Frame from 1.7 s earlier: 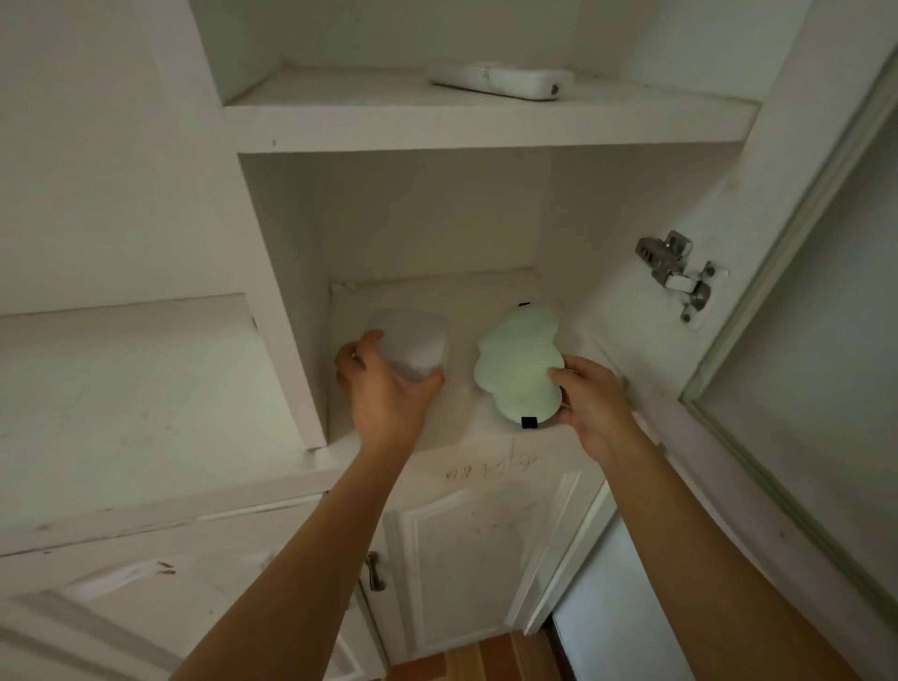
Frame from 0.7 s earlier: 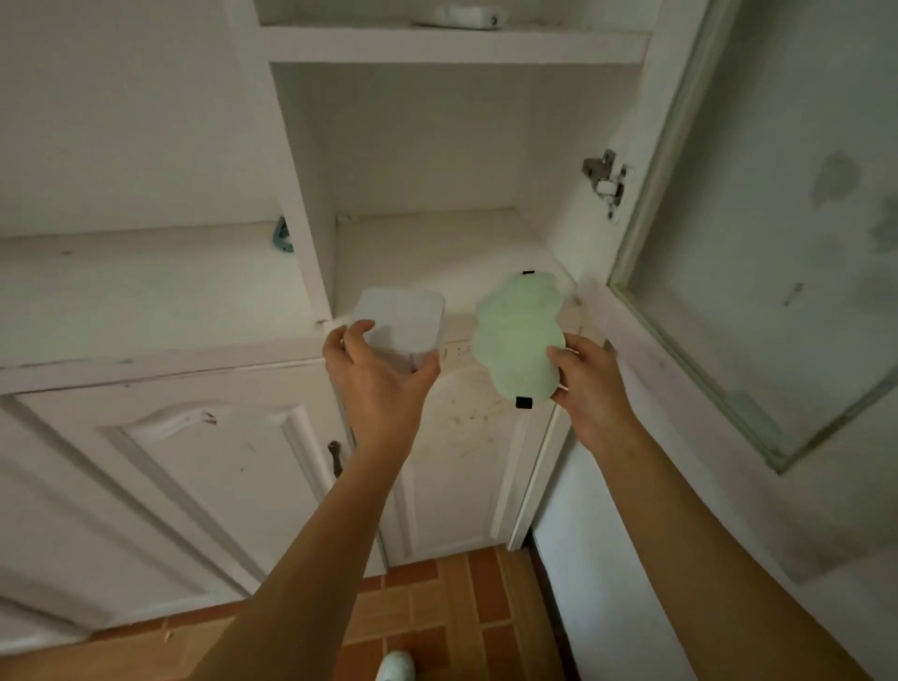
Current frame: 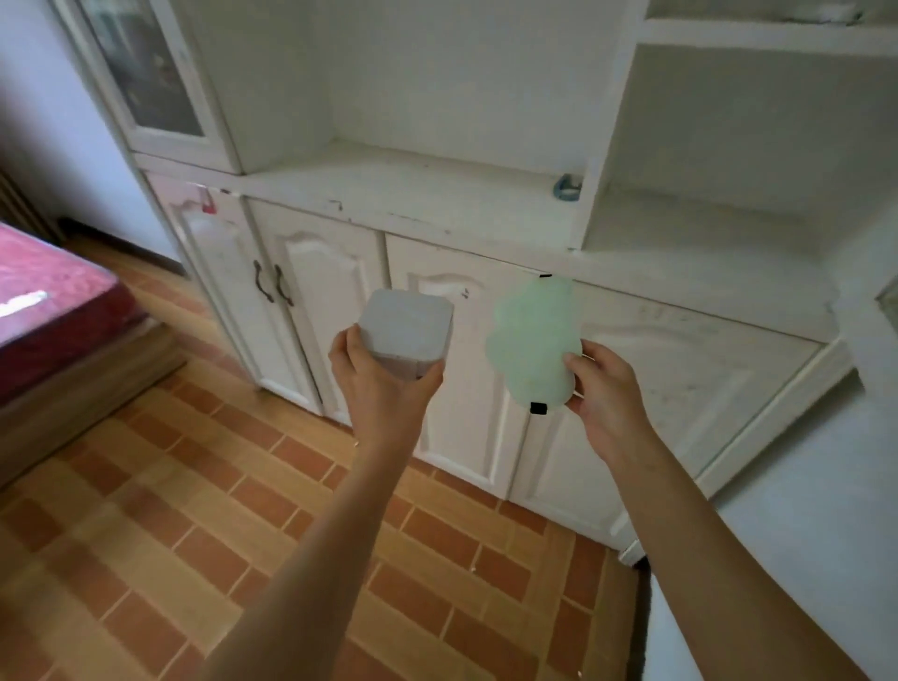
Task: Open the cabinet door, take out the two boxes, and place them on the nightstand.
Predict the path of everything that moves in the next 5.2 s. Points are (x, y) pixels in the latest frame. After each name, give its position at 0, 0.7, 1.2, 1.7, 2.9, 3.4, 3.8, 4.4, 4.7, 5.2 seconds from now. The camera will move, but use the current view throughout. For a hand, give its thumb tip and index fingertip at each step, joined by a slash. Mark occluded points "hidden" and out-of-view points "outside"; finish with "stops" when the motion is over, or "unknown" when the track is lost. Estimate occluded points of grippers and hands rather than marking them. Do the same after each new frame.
white square plastic box: (407, 329) outside outside outside outside outside outside outside outside hidden
green cloud-shaped case: (535, 343) (91, 484) outside outside outside outside outside outside outside outside
left hand: (440, 361)/(360, 320) outside outside outside outside outside outside outside outside unknown
right hand: (568, 356)/(558, 339) (147, 464)/(139, 450) outside outside outside outside outside outside outside outside

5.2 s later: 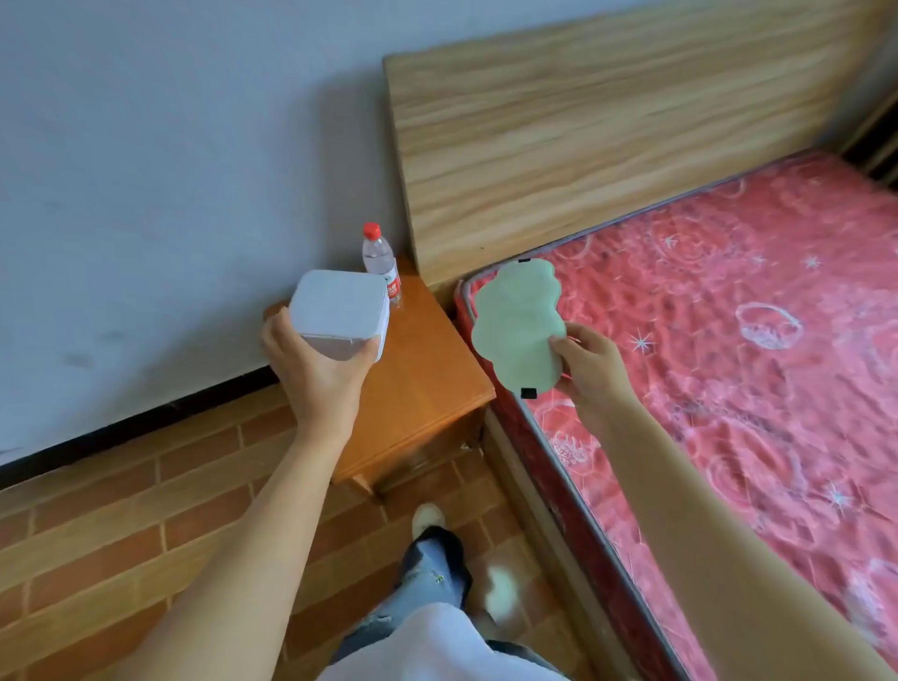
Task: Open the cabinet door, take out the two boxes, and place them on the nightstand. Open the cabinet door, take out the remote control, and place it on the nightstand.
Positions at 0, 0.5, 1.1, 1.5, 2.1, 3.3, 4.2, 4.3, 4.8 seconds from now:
white square plastic box: (341, 309) (289, 261) (341, 320) (367, 346) (370, 353) (372, 351) (372, 351) (372, 351) hidden
green cloud-shaped case: (519, 327) (442, 268) (441, 312) (433, 343) (427, 341) (424, 344) (424, 344) (424, 344) hidden
left hand: (377, 337)/(293, 303) (325, 272)/(248, 251) (368, 319)/(308, 310) (389, 344)/(341, 341) (394, 353)/(346, 352) (362, 345)/(327, 342) (168, 434)/(111, 415) (122, 514)/(44, 508) outside
right hand: (554, 340)/(542, 332) (467, 259)/(460, 255) (462, 301)/(448, 300) (448, 331)/(442, 331) (444, 332)/(442, 331) (439, 313)/(442, 308) (302, 303)/(263, 282) (263, 344)/(214, 324) outside

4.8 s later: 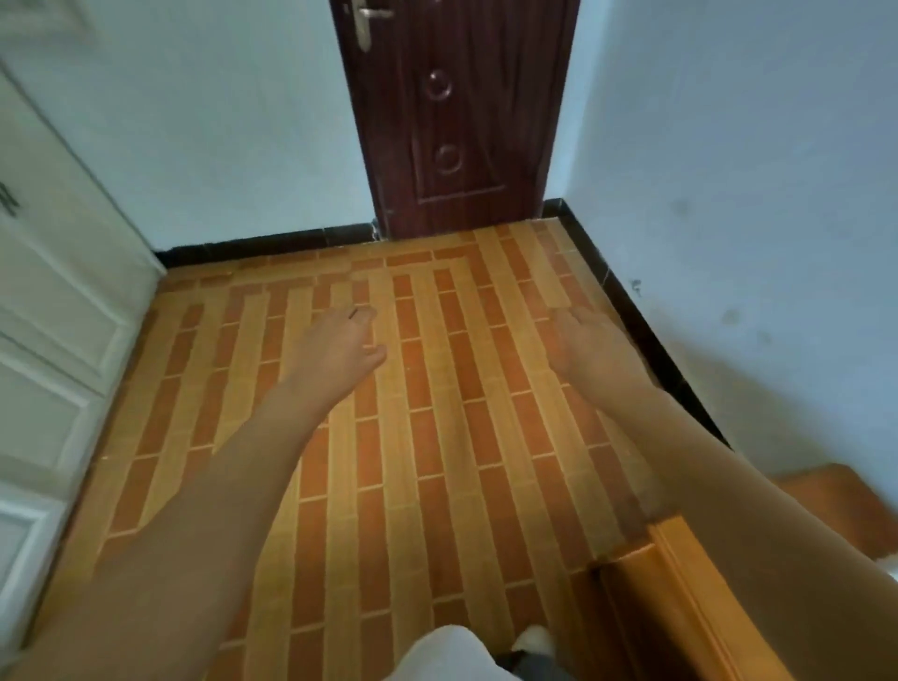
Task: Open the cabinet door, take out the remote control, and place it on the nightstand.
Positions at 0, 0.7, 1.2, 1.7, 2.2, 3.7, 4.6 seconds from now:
left hand: (388, 341)/(374, 305) (215, 346)/(187, 327) (194, 293)/(172, 283) (126, 210)/(115, 199) (114, 142)/(102, 137) (25, 80)/(10, 79) outside
right hand: (544, 351)/(546, 311) (369, 305)/(357, 269) (312, 265)/(300, 239) (225, 185)/(223, 165) (205, 121)/(197, 107) (90, 65)/(82, 57) outside

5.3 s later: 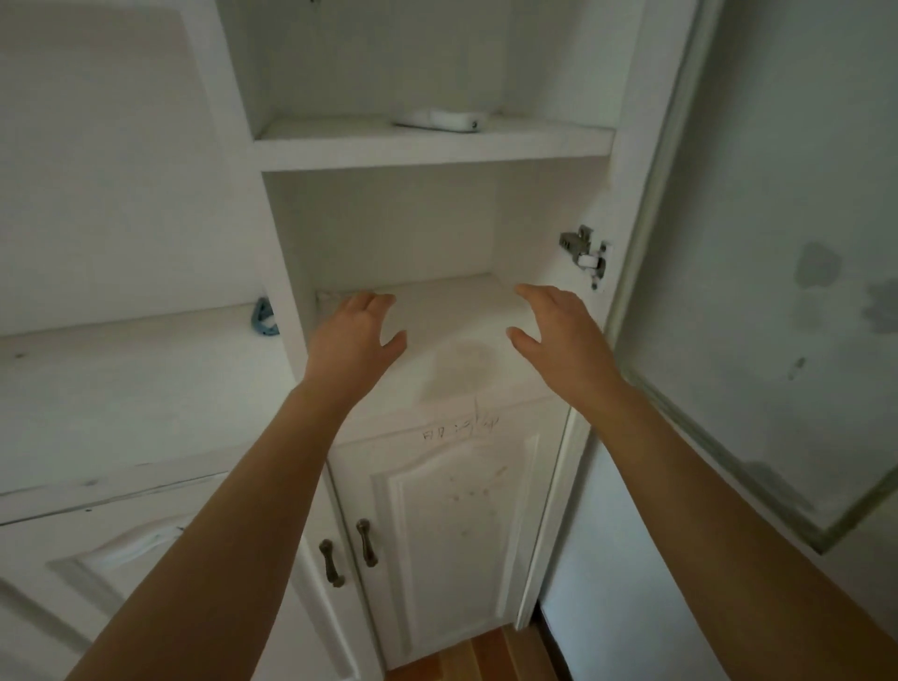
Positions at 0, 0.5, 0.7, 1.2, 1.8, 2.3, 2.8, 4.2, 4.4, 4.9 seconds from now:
white remote control: (438, 121) (438, 121) (438, 121) (441, 115) (434, 112) (472, 75) (512, 148) hidden hidden hidden
left hand: (404, 328)/(390, 292) (406, 195)/(395, 160) (398, 188)/(383, 141) (384, 169)/(378, 136) (383, 186)/(379, 137) (380, 205)/(382, 140) (399, 228)/(370, 168) unknown
right hand: (511, 323)/(517, 280) (498, 171)/(505, 117) (491, 135)/(500, 88) (461, 114)/(484, 137) (456, 122)/(471, 116) (506, 91)/(519, 71) (565, 177)/(569, 129) unknown

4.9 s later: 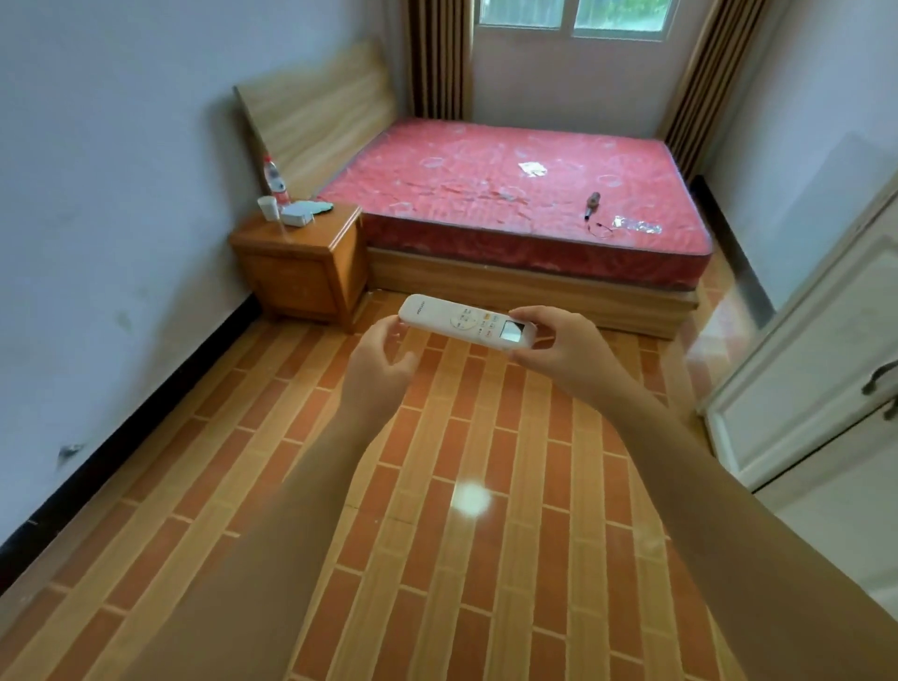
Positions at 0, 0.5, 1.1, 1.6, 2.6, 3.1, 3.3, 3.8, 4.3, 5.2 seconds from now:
white remote control: (467, 323) (432, 298) (399, 203) (425, 152) (385, 108) (352, 108) (335, 110) (314, 150) (328, 198) (332, 216)
left hand: (411, 350)/(403, 311) (384, 328)/(375, 295) (362, 227)/(360, 207) (397, 170)/(393, 157) (365, 124)/(361, 117) (334, 123)/(329, 119) (320, 124)/(314, 121) (304, 163)/(300, 162) (325, 211)/(321, 213) (331, 224)/(324, 228)
right hand: (507, 352)/(507, 310) (467, 321)/(465, 287) (424, 223)/(425, 203) (444, 169)/(444, 155) (402, 120)/(399, 112) (368, 114)/(361, 109) (351, 114)/(344, 111) (329, 148)/(320, 147) (338, 191)/(330, 193) (341, 208)/(330, 208)

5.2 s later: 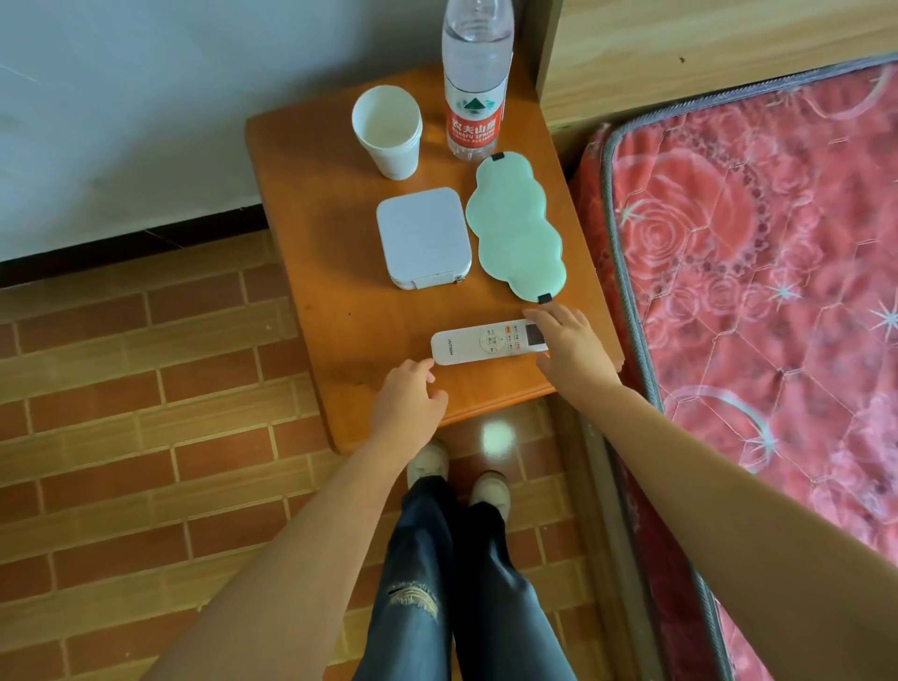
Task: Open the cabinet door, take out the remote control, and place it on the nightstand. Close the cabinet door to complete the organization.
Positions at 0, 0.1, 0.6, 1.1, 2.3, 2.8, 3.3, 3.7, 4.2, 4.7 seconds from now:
left hand: (437, 382)/(431, 351) (433, 379)/(423, 347) (175, 250)/(159, 157) unknown
right hand: (542, 346)/(527, 304) (547, 348)/(531, 303) (573, 176)/(570, 79) unknown

